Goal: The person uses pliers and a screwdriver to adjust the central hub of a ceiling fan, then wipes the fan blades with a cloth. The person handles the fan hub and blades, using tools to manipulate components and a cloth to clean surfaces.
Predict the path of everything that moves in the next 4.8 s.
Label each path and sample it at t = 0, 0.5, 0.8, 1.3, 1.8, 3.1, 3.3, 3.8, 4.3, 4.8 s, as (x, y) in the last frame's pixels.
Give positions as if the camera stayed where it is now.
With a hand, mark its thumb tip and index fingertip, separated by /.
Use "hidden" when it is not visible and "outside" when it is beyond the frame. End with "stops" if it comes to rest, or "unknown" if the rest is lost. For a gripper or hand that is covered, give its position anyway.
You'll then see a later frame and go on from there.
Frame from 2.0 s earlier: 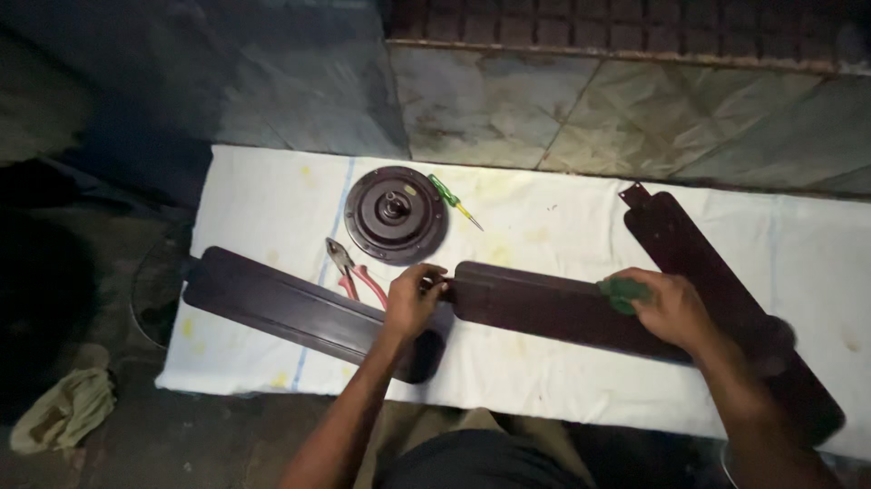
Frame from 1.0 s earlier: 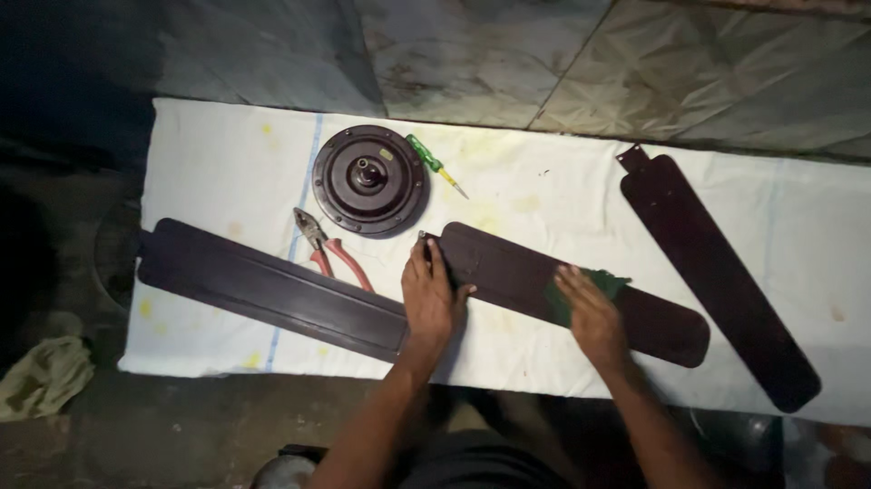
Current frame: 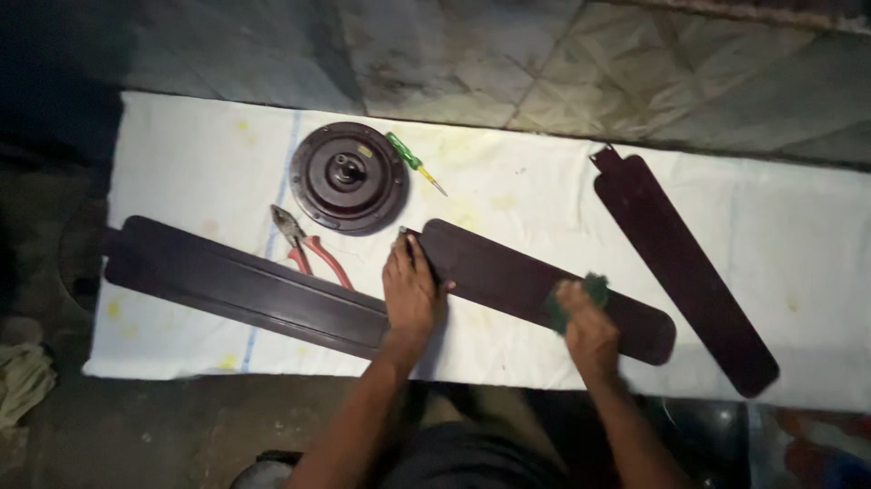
green cloth: (577, 300) (597, 271) stops
green-handled screwdriver: (415, 163) (415, 163) (415, 163) (490, 206) (493, 245) (479, 260) (423, 260) (281, 263) (284, 264) (306, 257)
red-handled pliers: (302, 242) (302, 242) (302, 242) (302, 242) (302, 242) (302, 242) (302, 242) (319, 241) (316, 241) (384, 253)
left hand: (453, 284)/(409, 234) (447, 286)/(405, 246) (463, 284)/(412, 256) (463, 282)/(408, 254) (467, 284)/(410, 255) (459, 283)/(413, 249) (411, 275)/(410, 258) (288, 268)/(290, 259) (290, 275)/(295, 267) (321, 266)/(310, 240)
right hand: (568, 316)/(557, 298) (493, 222)/(502, 193) (420, 173)/(423, 141) (476, 216)/(475, 207) (478, 246)/(481, 237) (470, 263)/(470, 251) (411, 277)/(410, 237) (311, 258)/(330, 245) (304, 249)/(323, 240) (372, 271)/(371, 233)

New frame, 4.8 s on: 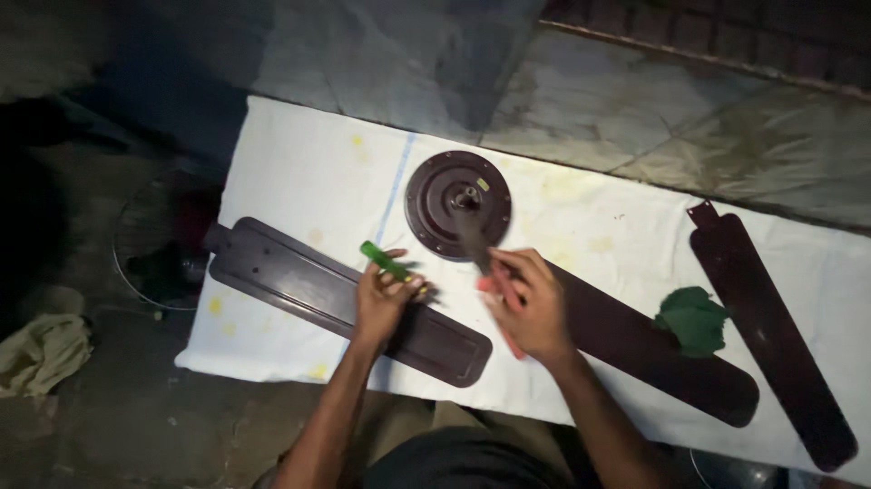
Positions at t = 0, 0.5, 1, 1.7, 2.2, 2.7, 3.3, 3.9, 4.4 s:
green-handled screwdriver: (395, 268) (516, 259) (519, 251) (524, 249) (557, 266) (554, 267) (554, 271) (558, 271) (489, 241)
red-handled pliers: (495, 276) (617, 309) (619, 308) (612, 304) (597, 288) (588, 270) (587, 283) (596, 283) (608, 285)
left hand: (417, 280)/(405, 252) (529, 263)/(525, 251) (532, 258)/(527, 246) (542, 259)/(536, 248) (559, 273)/(560, 256) (553, 280)/(553, 265) (551, 282)/(552, 264) (554, 282)/(555, 267) (503, 240)/(501, 235)
right hand: (488, 295)/(492, 256) (613, 330)/(608, 300) (612, 330)/(608, 298) (602, 327)/(611, 280) (588, 313)/(604, 266) (576, 298)/(587, 252) (578, 305)/(588, 256) (590, 306)/(596, 256) (611, 292)/(618, 258)

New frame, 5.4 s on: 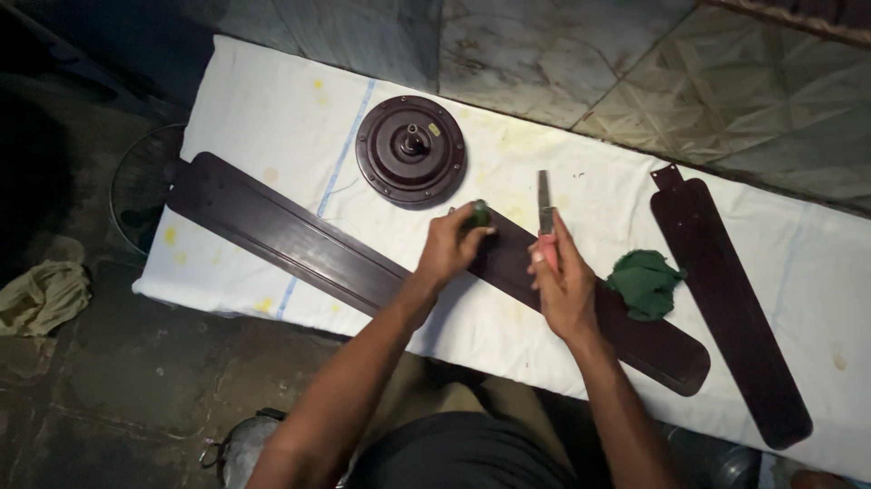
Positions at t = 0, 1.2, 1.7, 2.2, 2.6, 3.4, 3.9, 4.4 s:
green-handled screwdriver: (480, 217) (472, 212) (471, 223) (512, 235) (514, 240) (517, 249) (505, 300) (522, 268)
red-handled pliers: (547, 242) (517, 232) (571, 257) (545, 242) (533, 241) (549, 237) (581, 216) (585, 219)
left hand: (484, 226)/(485, 212) (485, 220)/(480, 214) (489, 232)/(486, 222) (507, 244)/(511, 222) (510, 251)/(516, 232) (508, 258)/(517, 236) (498, 304)/(519, 293) (526, 286)/(513, 258)
right hand: (533, 252)/(554, 205) (512, 256)/(527, 199) (554, 271)/(576, 229) (533, 265)/(556, 214) (527, 268)/(534, 213) (533, 259)/(565, 210) (570, 235)/(595, 198) (530, 269)/(534, 267)

